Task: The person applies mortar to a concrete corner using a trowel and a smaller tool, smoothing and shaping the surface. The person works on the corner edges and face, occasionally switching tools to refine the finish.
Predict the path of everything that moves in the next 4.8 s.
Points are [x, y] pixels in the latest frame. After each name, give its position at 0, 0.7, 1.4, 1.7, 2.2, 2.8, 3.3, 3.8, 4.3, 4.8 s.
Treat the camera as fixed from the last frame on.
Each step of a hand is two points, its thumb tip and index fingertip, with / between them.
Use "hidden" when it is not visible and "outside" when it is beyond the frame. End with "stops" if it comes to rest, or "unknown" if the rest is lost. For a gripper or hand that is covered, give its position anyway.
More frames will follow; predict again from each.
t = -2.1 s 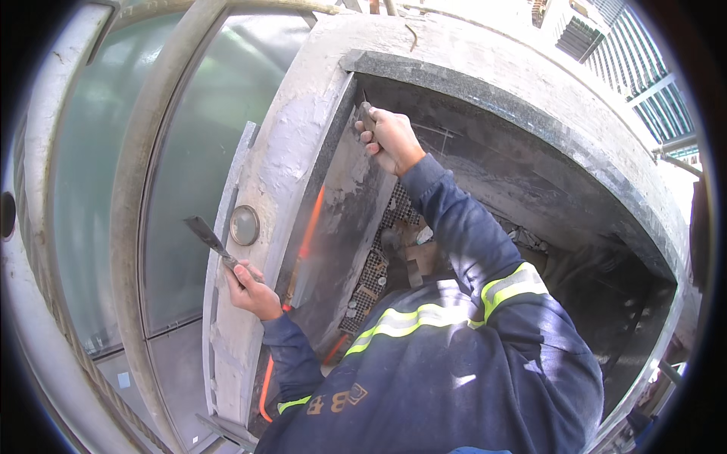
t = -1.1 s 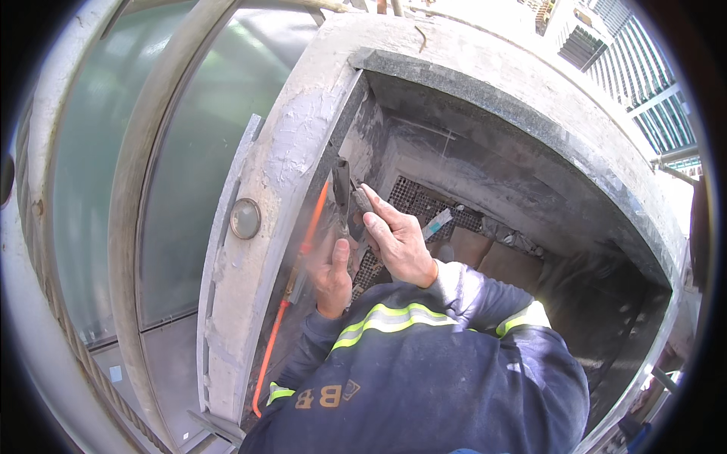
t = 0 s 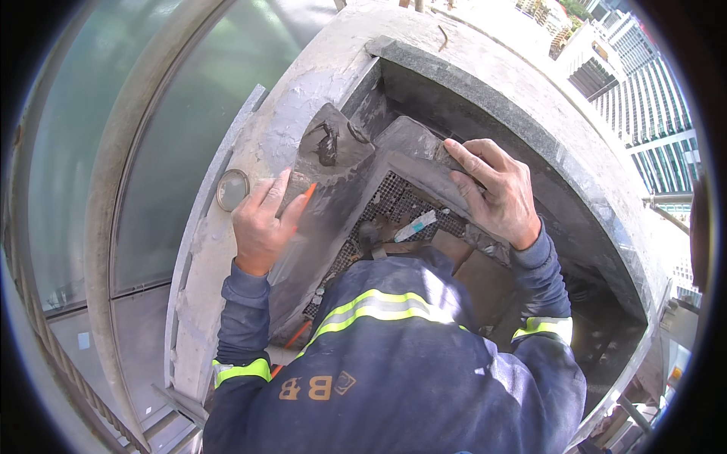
wide-blade putty knife: [314, 168] [264, 175] [263, 175] [262, 176] [259, 175] stops
narrow putty knife: [434, 150] [419, 120] [413, 91] [417, 84] [433, 116] [394, 112] [398, 102] [408, 100] stops
left hand: [300, 197]/[288, 169] [269, 199]/[249, 185] [269, 199]/[251, 187] stops
right hand: [459, 177]/[449, 141] [425, 137]/[429, 118] [422, 101]/[420, 89] [419, 97]/[424, 88] [437, 128]/[441, 130] [394, 122]/[398, 112] [400, 111]/[406, 100] [411, 107]/[413, 99] stops

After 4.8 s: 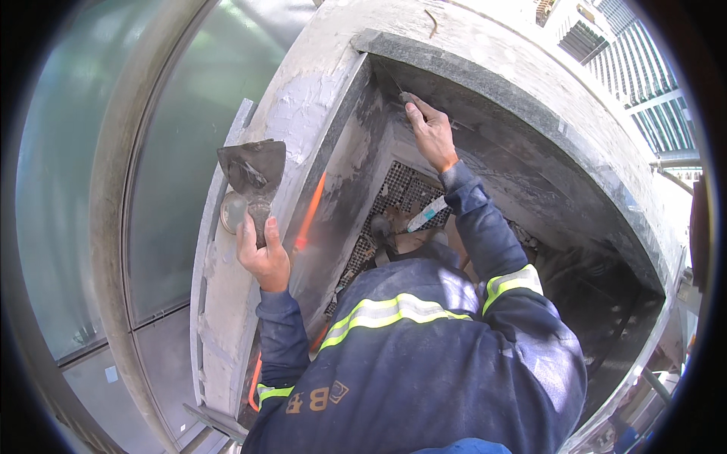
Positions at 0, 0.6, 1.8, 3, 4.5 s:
wide-blade putty knife: [257, 193] [258, 192] [322, 192] [243, 203] [417, 199]
narrow putty knife: [404, 96] [390, 101] [395, 208] [396, 111] [431, 186]
left hand: [268, 219]/[249, 210] [269, 217]/[251, 209] [328, 227]/[337, 220] [258, 227]/[244, 219] [409, 234]/[415, 230]
right hand: [408, 104]/[405, 94] [390, 113]/[394, 95] [410, 218]/[398, 185] [399, 108]/[394, 116] [432, 219]/[436, 178]

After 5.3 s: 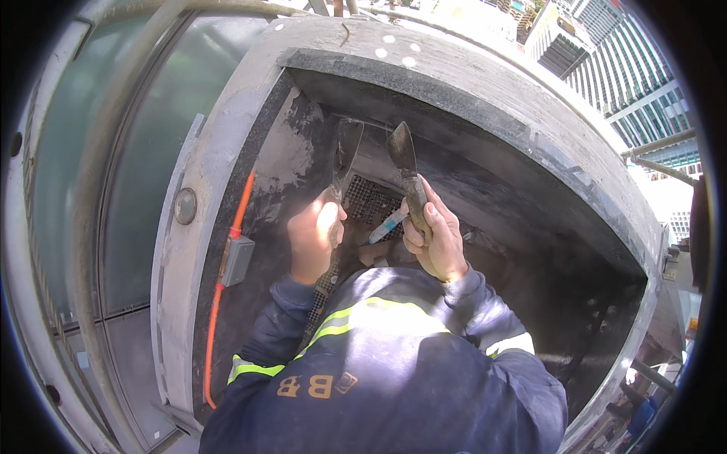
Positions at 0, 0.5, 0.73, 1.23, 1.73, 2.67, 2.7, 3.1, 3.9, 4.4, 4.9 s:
wide-blade putty knife: [341, 173] [385, 199] [367, 190] [381, 183] [374, 173] [443, 229] [448, 232] [538, 264] [606, 299] [614, 288] [607, 245]
narrow putty knife: [411, 182] [412, 158] [393, 190] [407, 192] [416, 206] [463, 263] [466, 271] [571, 331] [598, 357] [622, 334] [600, 328]
left hand: [329, 206]/[341, 196] [356, 235]/[369, 238] [349, 221]/[365, 219] [364, 213]/[374, 231] [358, 213]/[375, 223] [412, 235]/[429, 230] [423, 240]/[439, 236] [529, 275]/[530, 254] [596, 300]/[604, 286] [601, 282]/[613, 273] [598, 250]/[603, 233]
right hand: [430, 206]/[413, 178] [425, 191]/[419, 159] [399, 216]/[400, 182] [412, 218]/[412, 184] [442, 215]/[412, 224] [477, 272]/[441, 272] [475, 284]/[438, 283] [562, 346]/[557, 331] [588, 367]/[601, 363] [613, 349]/[623, 342] [593, 336]/[604, 330]

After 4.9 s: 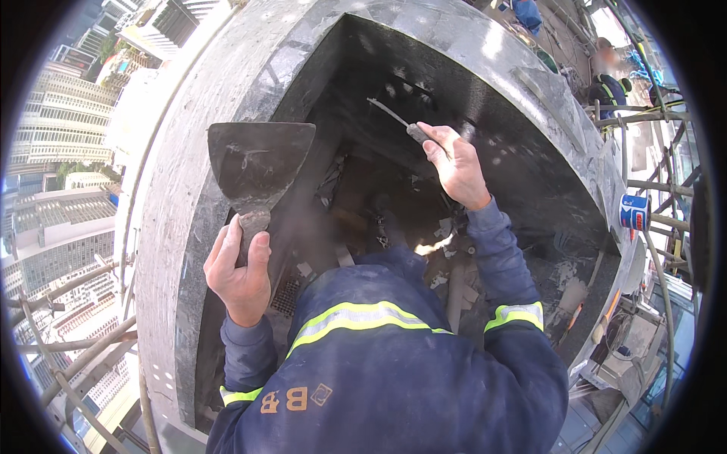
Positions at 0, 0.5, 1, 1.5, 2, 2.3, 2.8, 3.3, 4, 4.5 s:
wide-blade putty knife: [257, 195] [270, 211] [284, 214] [299, 207] [290, 223] [294, 218] [301, 203] [301, 196] [311, 181] [339, 133]
narrow putty knife: [413, 131] [334, 96] [320, 87] [329, 89] [321, 92] [326, 93] [345, 105] [346, 78] [356, 72] [424, 120]
left hand: [262, 232]/[241, 213] [289, 232]/[272, 235] [302, 230]/[285, 228] [307, 229]/[289, 218] [296, 244]/[282, 230] [298, 243]/[287, 226] [301, 229]/[294, 215] [307, 225]/[292, 210] [318, 213]/[302, 196] [335, 173]/[324, 146]
right hand: [423, 147]/[419, 120] [333, 109]/[337, 96] [316, 99]/[324, 87] [331, 102]/[332, 88] [317, 102]/[326, 90] [327, 104]/[331, 90] [353, 107]/[341, 102] [349, 71]/[346, 71] [367, 64]/[351, 69] [447, 142]/[436, 114]

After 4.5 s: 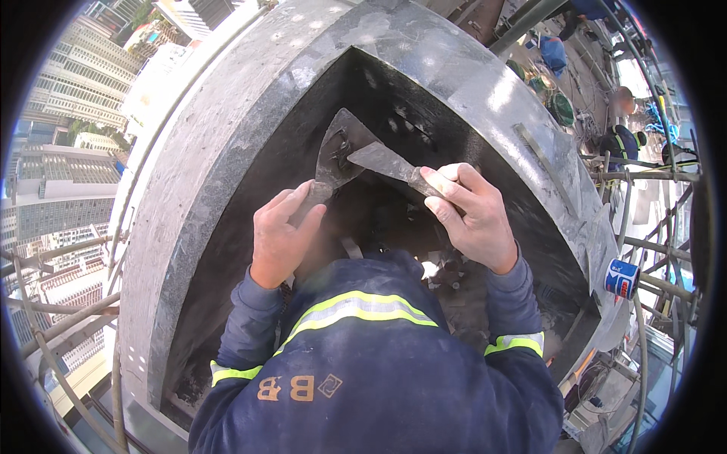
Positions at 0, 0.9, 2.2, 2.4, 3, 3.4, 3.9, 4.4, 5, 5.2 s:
wide-blade putty knife: [329, 173] [238, 204] [277, 224] [287, 219] [281, 231] [285, 227] [293, 222] [289, 216] [291, 215] [299, 209]
narrow putty knife: [411, 176] [360, 116] [340, 103] [356, 109] [360, 122] [358, 119] [359, 97] [363, 78] [426, 71] [426, 59]
left hand: [319, 211]/[313, 182] [247, 243]/[234, 223] [277, 260]/[264, 239] [280, 252]/[271, 228] [278, 263]/[265, 243] [276, 258]/[269, 235] [288, 257]/[277, 234] [286, 254]/[273, 231] [290, 250]/[274, 226] [297, 246]/[281, 221]
right hand: [431, 201]/[424, 172] [359, 132]/[365, 112] [342, 117]/[342, 99] [358, 125]/[358, 108] [366, 134]/[363, 119] [367, 120]/[356, 113] [371, 95]/[358, 91] [375, 70]/[363, 73] [447, 83]/[430, 65] [441, 62]/[434, 60]

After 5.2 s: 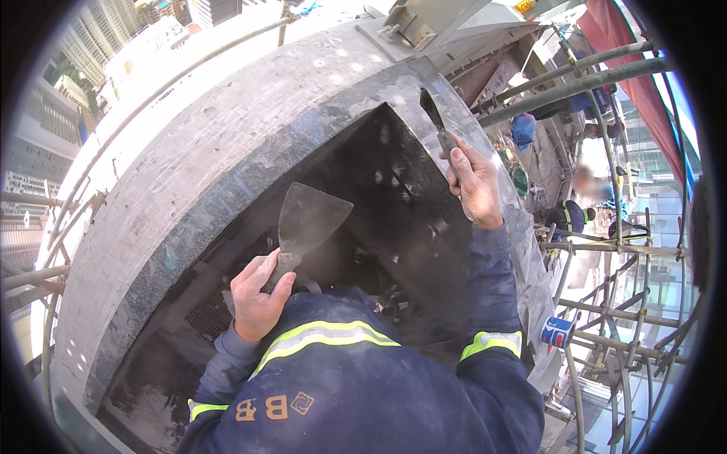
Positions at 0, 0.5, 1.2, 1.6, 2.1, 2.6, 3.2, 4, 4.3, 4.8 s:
wide-blade putty knife: [299, 241] [344, 227] [278, 228] [261, 248] [268, 238] [280, 246] [298, 242] [310, 238] [322, 248] [315, 263]
narrow putty knife: [444, 136] [387, 189] [380, 169] [374, 146] [383, 140] [383, 150] [383, 161] [395, 164] [423, 141] [390, 127]
left hand: [289, 275]/[279, 248] [325, 260]/[340, 249] [274, 265]/[277, 236] [260, 281]/[260, 252] [266, 275]/[269, 247] [278, 283]/[279, 255] [294, 277]/[300, 270] [304, 274]/[309, 264] [310, 285]/[318, 277] [298, 299]/[308, 288]
right hand: [459, 146]/[447, 137] [400, 219]/[386, 185] [381, 178]/[384, 165] [374, 157]/[379, 146] [382, 149]/[386, 148] [382, 159]/[388, 155] [382, 166]/[386, 164] [400, 179]/[402, 162] [425, 157]/[430, 138] [383, 140]/[387, 129]

